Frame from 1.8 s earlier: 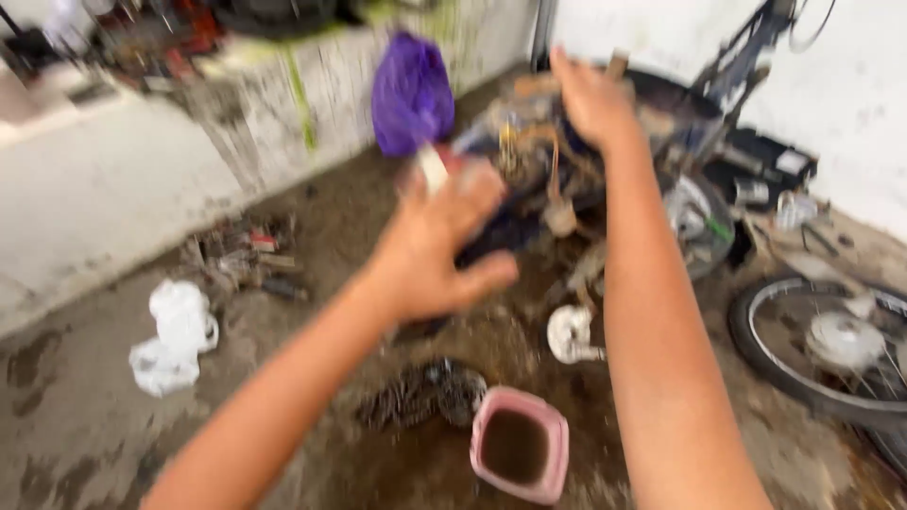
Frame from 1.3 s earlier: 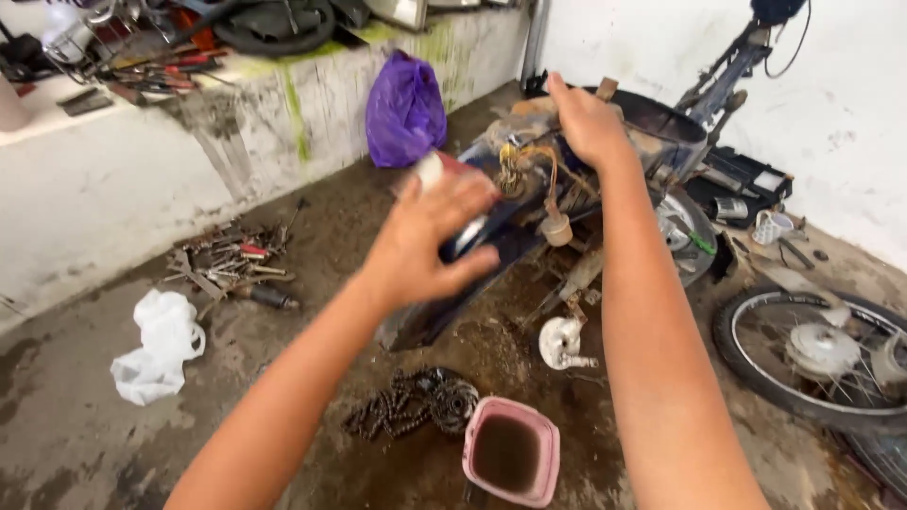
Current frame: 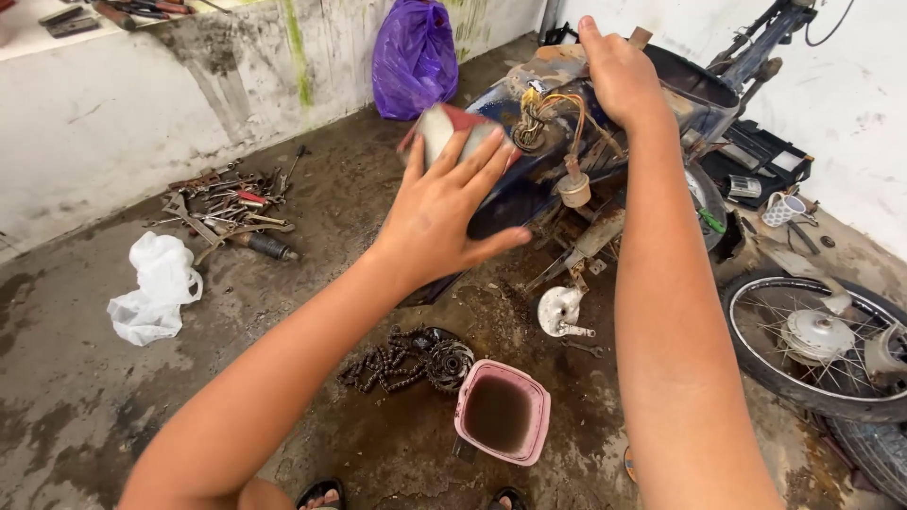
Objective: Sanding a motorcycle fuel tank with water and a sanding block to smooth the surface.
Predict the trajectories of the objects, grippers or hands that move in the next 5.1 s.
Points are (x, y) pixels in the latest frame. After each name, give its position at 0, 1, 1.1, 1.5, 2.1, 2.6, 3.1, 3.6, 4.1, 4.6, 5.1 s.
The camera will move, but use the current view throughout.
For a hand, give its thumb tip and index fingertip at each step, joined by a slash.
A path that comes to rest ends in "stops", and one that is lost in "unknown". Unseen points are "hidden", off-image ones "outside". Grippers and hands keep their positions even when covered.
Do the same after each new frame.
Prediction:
red and grey sanding block: (453, 140) (458, 149) (457, 165) (460, 148) (449, 138) (447, 177) (434, 133) (459, 166) (450, 139) (429, 121) (430, 122)
left hand: (531, 241)/(514, 145) (533, 246)/(516, 154) (524, 261)/(511, 169) (532, 240)/(519, 155) (537, 229)/(506, 133) (511, 278)/(494, 179) (526, 213)/(488, 119) (530, 268)/(512, 167) (540, 234)/(509, 129) (510, 200)/(482, 106) (502, 195)/(481, 110)
right hand: (587, 20)/(601, 73) (582, 31)/(602, 77) (583, 31)/(594, 78) (581, 35)/(590, 77) (580, 33)/(607, 80) (585, 27)/(591, 56) (581, 28)/(589, 62) (581, 34)/(588, 62) (570, 40)/(583, 58) (573, 40)/(585, 60) (572, 50)/(589, 60)

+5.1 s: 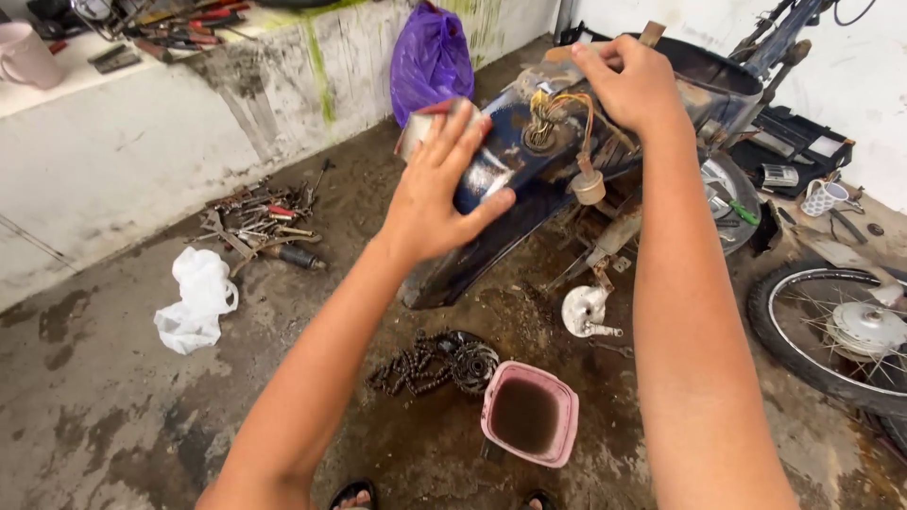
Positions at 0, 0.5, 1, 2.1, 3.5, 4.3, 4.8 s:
red and grey sanding block: (438, 130) (449, 139) (451, 169) (386, 241) (456, 159) (456, 162) (470, 124)
left hand: (510, 196)/(487, 116) (520, 210)/(495, 122) (521, 284)/(499, 168) (396, 266)/(398, 228) (511, 202)/(496, 132) (517, 251)/(498, 145) (558, 198)/(511, 96)
right hand: (576, 51)/(595, 60) (574, 56)/(588, 58) (570, 60)/(592, 61) (514, 408)/(515, 416) (475, 24)/(505, 62) (560, 41)/(574, 39) (569, 34)/(588, 35)

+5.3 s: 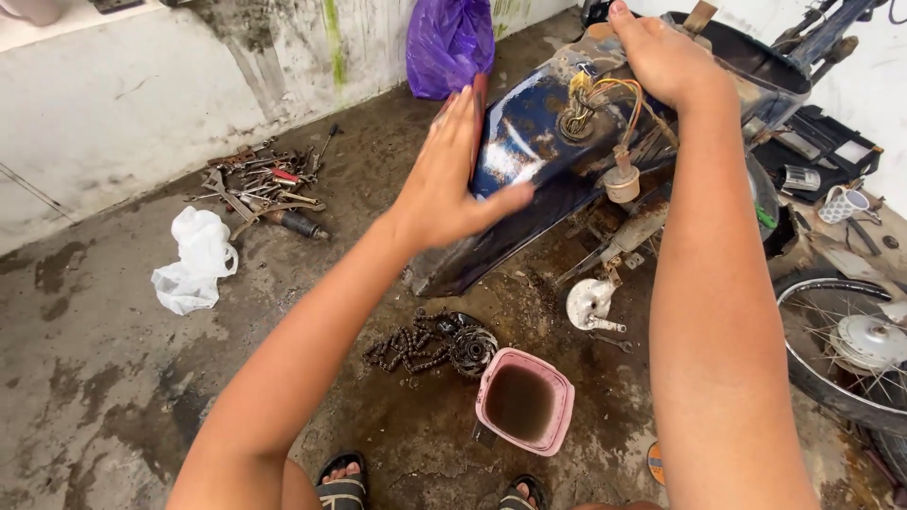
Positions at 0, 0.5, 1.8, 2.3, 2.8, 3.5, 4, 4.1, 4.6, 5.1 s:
red and grey sanding block: (471, 120) (430, 176) (498, 164) (450, 127) (470, 121) (471, 166) (484, 153) (484, 153) (462, 153) (452, 167)
left hand: (531, 186)/(480, 86) (540, 279)/(444, 148) (626, 246)/(523, 122) (571, 147)/(449, 92) (607, 152)/(471, 85) (562, 290)/(503, 140) (572, 288)/(523, 128) (565, 277)/(519, 127) (531, 279)/(498, 132) (516, 287)/(484, 147)
right hand: (617, 10)/(629, 17) (607, 9)/(629, 17) (625, 1)/(631, 16) (602, 13)/(626, 27) (605, 23)/(641, 18) (608, 24)/(635, 21) (608, 25)/(624, 25) (602, 33)/(630, 24) (604, 26)/(628, 23) (610, 16)/(613, 26)

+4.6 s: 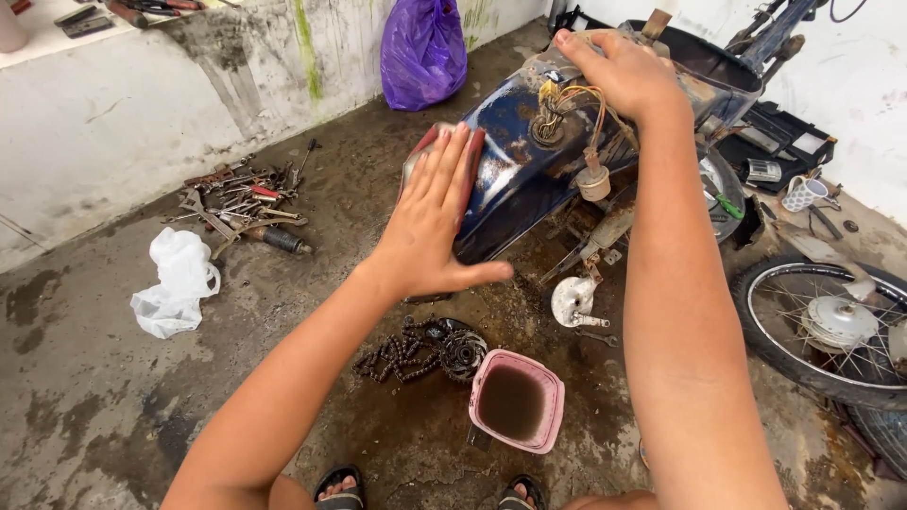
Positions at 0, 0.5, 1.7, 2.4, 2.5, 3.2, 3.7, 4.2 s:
red and grey sanding block: (441, 160) (432, 174) (465, 102) (463, 122) (449, 154) (492, 135) (483, 130) (493, 123)
left hand: (514, 274)/(473, 139) (500, 282)/(461, 154) (546, 159)/(501, 69) (530, 195)/(503, 93) (507, 240)/(477, 132) (552, 232)/(532, 118) (559, 209)/(525, 108) (575, 208)/(539, 102)
right hand: (563, 38)/(586, 34) (567, 30)/(573, 38) (581, 21)/(594, 27) (583, 25)/(591, 32) (567, 29)/(579, 40) (576, 25)/(560, 43) (581, 24)/(564, 39) (585, 30)/(585, 32)

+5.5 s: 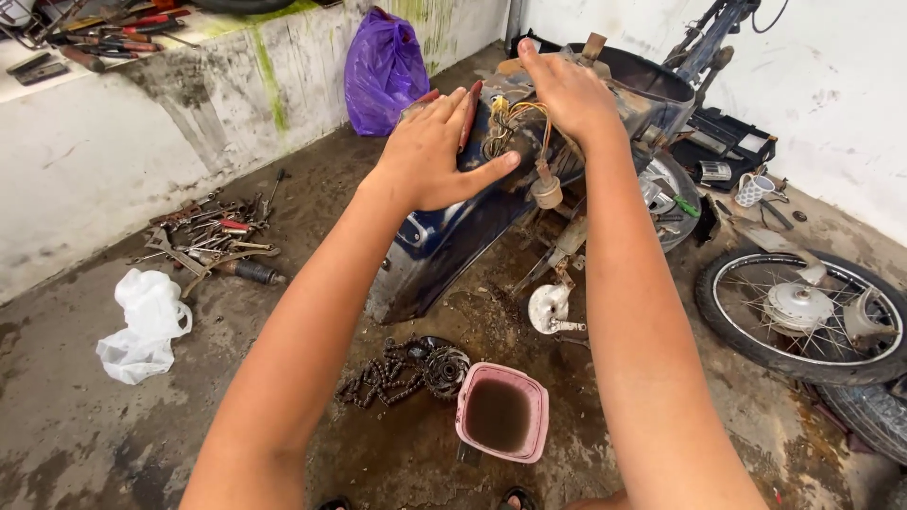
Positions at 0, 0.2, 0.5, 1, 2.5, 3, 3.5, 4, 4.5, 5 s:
red and grey sanding block: (445, 113) (435, 152) (453, 116) (445, 127) (425, 128) (444, 105) (458, 100) (456, 104) (451, 116) (453, 108)
left hand: (515, 160)/(473, 87) (510, 232)/(473, 132) (550, 170)/(492, 90) (528, 187)/(480, 103) (509, 198)/(460, 107) (527, 157)/(479, 73) (538, 167)/(498, 74) (542, 171)/(493, 79) (539, 190)/(491, 95) (546, 176)/(491, 78)
right hand: (523, 49)/(534, 57) (524, 50)/(526, 64) (527, 42)/(535, 51) (637, 211)/(616, 214) (459, 22)/(465, 69) (537, 41)/(552, 49) (531, 46)/(546, 59) (543, 45)/(552, 61) (548, 68)/(562, 78) (558, 67)/(561, 74)

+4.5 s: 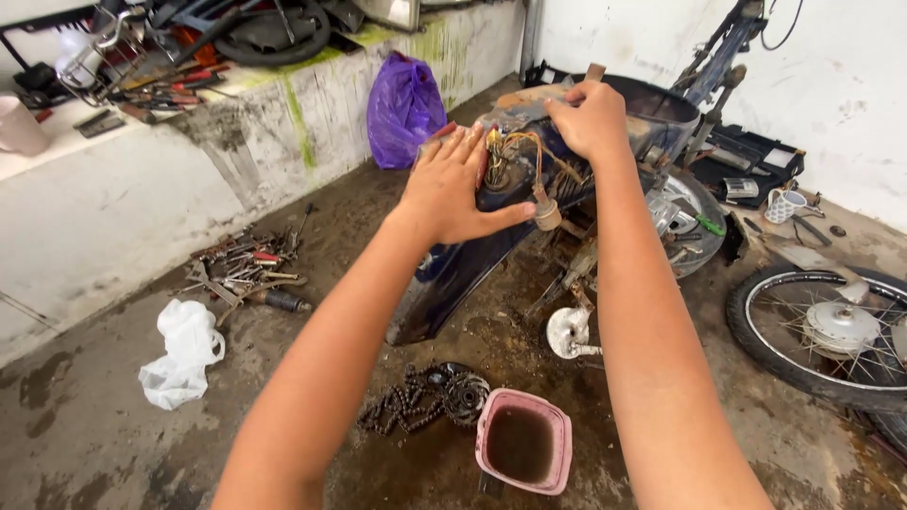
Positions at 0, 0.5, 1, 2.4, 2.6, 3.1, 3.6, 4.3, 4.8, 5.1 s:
red and grey sanding block: (452, 147) (453, 140) (440, 167) (438, 161) (457, 127) (433, 205) (463, 129) (419, 193) (397, 203) (446, 143)
left hand: (535, 212)/(490, 127) (540, 199)/(490, 111) (522, 237)/(476, 142) (517, 221)/(476, 136) (536, 163)/(488, 98) (503, 270)/(461, 187) (552, 177)/(492, 115) (495, 267)/(448, 178) (468, 285)/(425, 184) (526, 199)/(488, 125)

